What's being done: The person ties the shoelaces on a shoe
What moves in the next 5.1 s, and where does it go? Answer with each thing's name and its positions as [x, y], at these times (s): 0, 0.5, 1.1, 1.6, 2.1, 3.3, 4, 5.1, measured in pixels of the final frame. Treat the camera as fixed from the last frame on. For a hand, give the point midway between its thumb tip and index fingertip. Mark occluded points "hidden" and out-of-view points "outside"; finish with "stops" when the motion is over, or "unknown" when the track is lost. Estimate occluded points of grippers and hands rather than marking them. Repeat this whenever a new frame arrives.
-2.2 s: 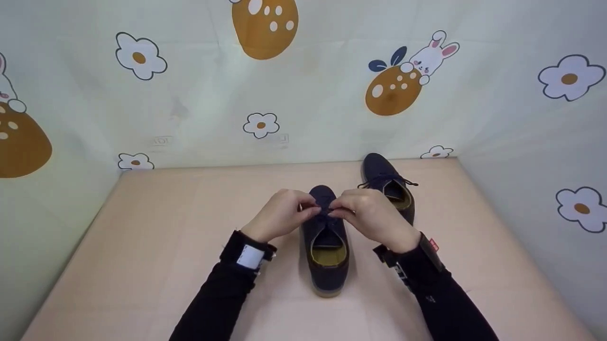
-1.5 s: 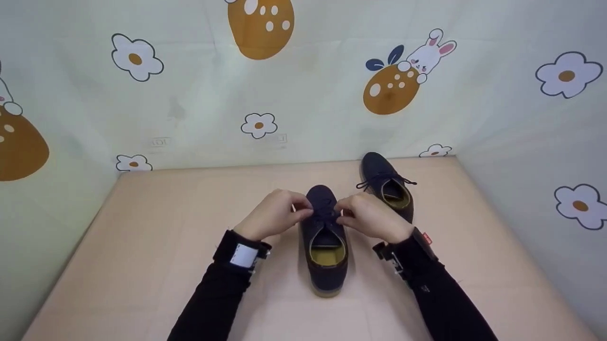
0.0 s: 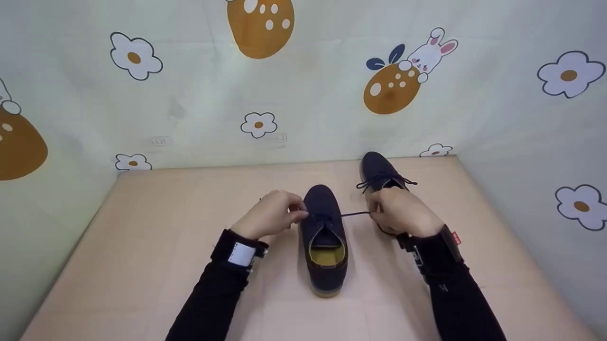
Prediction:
left hand: [304, 219] [307, 222] [301, 225] [289, 233] [309, 202] [304, 225] [313, 212] [306, 219]
right hand: [368, 218] [345, 228] [365, 225] [373, 229] [358, 215] [345, 218] [338, 222] [339, 159]

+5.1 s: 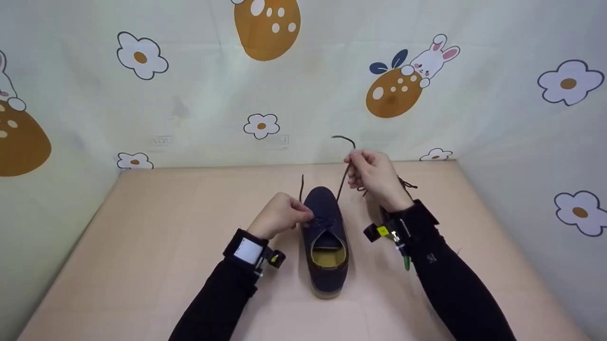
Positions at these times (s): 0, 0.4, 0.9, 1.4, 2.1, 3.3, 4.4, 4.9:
dark shoelace: [327, 217] [312, 210] [308, 218] [311, 216] [320, 219] [319, 212] [324, 216] [325, 217]
left hand: [308, 220] [308, 220] [299, 214] [299, 221] [303, 235] [296, 204] [307, 220] [310, 212]
right hand: [341, 161] [289, 181] [311, 222] [318, 224] [328, 212] stops

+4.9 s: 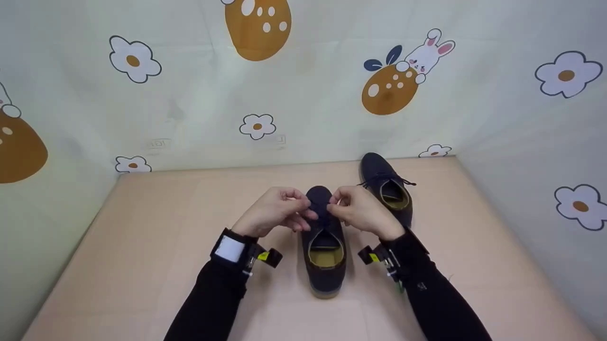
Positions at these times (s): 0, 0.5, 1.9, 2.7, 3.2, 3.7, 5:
left hand: [307, 212] [309, 221] [317, 228] [316, 222] [320, 219] [312, 216] [311, 220]
right hand: [326, 211] [324, 212] [325, 209] [324, 206] [321, 208] [323, 233] [327, 228]

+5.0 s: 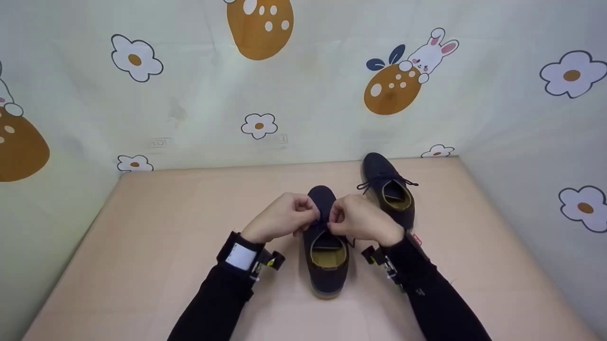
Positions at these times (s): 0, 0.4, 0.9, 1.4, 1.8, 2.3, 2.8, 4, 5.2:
left hand: [313, 220] [314, 221] [317, 224] [308, 213] [316, 220] [311, 218] [299, 214] [289, 219] [295, 228]
right hand: [328, 228] [332, 227] [329, 219] [328, 217] [325, 217] [326, 216] [337, 217] [354, 219] [351, 223]

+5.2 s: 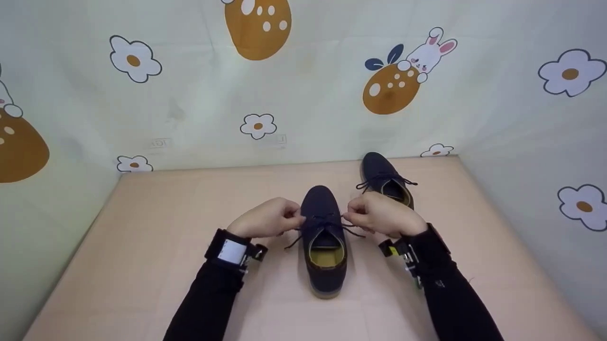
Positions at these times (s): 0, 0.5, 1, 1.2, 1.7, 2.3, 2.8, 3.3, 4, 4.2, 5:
left hand: [294, 228] [281, 226] [283, 228] [281, 236] [273, 229] [288, 226] [276, 232] [273, 231] [272, 237] [270, 234] [269, 233]
right hand: [350, 222] [354, 224] [354, 216] [354, 223] [355, 223] [349, 221] [358, 227] [356, 224] [362, 231] [362, 232] [366, 234]

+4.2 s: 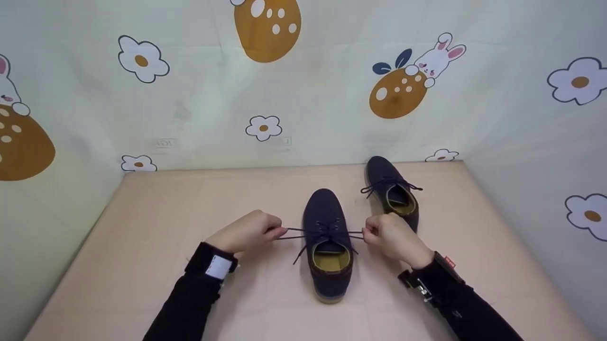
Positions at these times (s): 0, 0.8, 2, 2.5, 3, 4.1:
navy blue shoe: [327, 246] [327, 246] [327, 246] [327, 246] [324, 238] [305, 202]
dark shoelace: [327, 234] [327, 233] [328, 232] [327, 230] [325, 221] [304, 186]
left hand: [275, 237] [273, 236] [294, 246] [308, 260] [303, 253] [287, 210]
right hand: [367, 237] [371, 239] [358, 237] [338, 255] [336, 248] [314, 207]

